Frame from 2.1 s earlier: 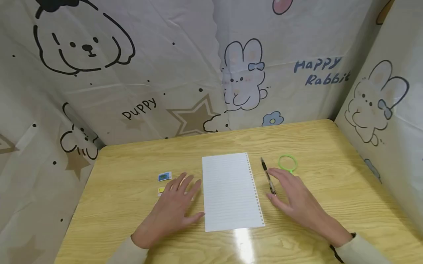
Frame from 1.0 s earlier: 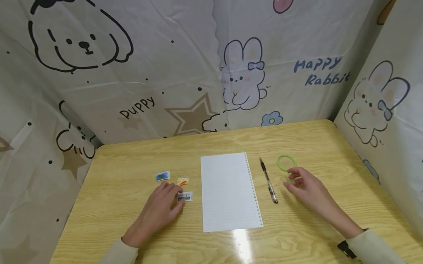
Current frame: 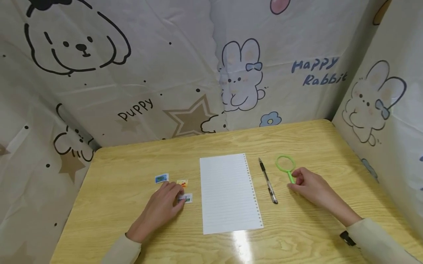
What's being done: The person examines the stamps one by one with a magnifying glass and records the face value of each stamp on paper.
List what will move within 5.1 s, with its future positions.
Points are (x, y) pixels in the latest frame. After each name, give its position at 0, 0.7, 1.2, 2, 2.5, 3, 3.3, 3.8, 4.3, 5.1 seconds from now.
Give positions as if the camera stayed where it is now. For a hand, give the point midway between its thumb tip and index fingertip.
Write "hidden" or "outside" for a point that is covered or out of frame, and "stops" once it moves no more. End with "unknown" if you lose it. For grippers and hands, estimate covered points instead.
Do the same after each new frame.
green magnifying glass: (288, 168) (286, 169) (286, 169) (274, 168) (262, 168) (247, 170) (234, 170) (214, 173) (204, 181) (195, 196)
right hand: (287, 179) (289, 180) (289, 179) (278, 179) (268, 180) (255, 181) (243, 182) (224, 184) (215, 193) (208, 205)

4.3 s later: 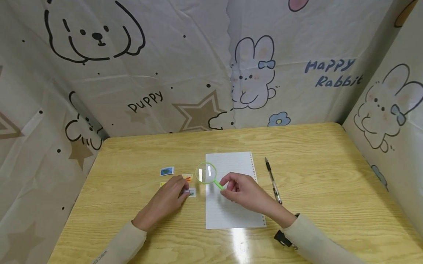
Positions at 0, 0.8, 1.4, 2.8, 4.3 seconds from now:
green magnifying glass: (211, 177) (201, 191) (199, 192) (243, 167) (288, 168)
right hand: (221, 189) (212, 200) (211, 201) (247, 179) (287, 181)

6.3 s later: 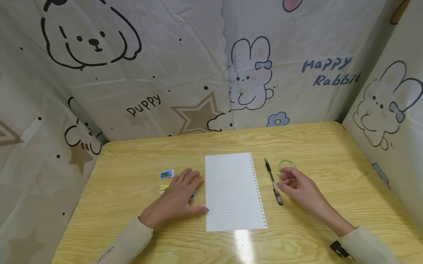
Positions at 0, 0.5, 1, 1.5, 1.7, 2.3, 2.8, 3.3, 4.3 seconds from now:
black pen: (273, 181) (273, 181) (268, 179) (266, 178) (265, 174) (276, 160) (267, 161) (256, 160) (227, 154)
right hand: (276, 175) (270, 175) (268, 173) (265, 173) (265, 167) (270, 166) (262, 165) (253, 160) (224, 159)

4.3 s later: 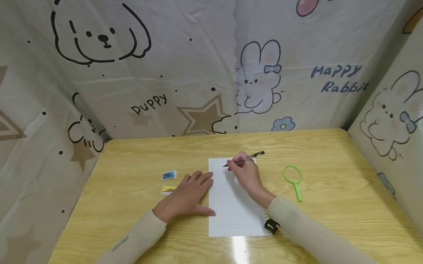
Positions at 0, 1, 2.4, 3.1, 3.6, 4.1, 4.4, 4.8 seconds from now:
black pen: (245, 159) (239, 158) (242, 158) (245, 157) (245, 159) (250, 163) (255, 164) (267, 165)
right hand: (229, 162) (226, 161) (228, 162) (229, 160) (231, 158) (242, 160) (247, 160) (258, 157)

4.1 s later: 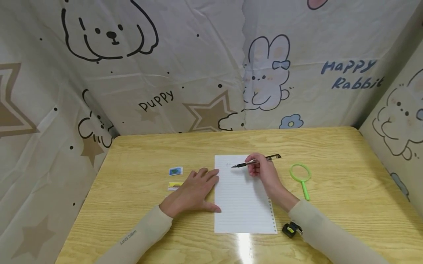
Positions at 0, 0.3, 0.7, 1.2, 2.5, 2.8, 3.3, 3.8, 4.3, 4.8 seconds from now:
black pen: (256, 161) (261, 162) (274, 163) (282, 167) (284, 177) (282, 178) (280, 179) (279, 180) stops
right hand: (249, 157) (253, 158) (264, 155) (270, 163) (273, 179) (271, 183) (269, 186) (269, 187) (269, 186) (284, 175)

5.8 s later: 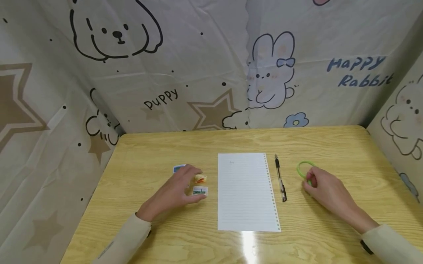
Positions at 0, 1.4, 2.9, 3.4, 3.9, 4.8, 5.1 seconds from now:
green magnifying glass: (307, 173) (307, 175) (272, 174) (234, 183) (201, 191) (179, 200) (179, 200)
left hand: (204, 183) (180, 196) (176, 195) stops
right hand: (302, 180) (307, 182) (277, 182) (245, 188) (217, 196) (196, 203) (195, 203)

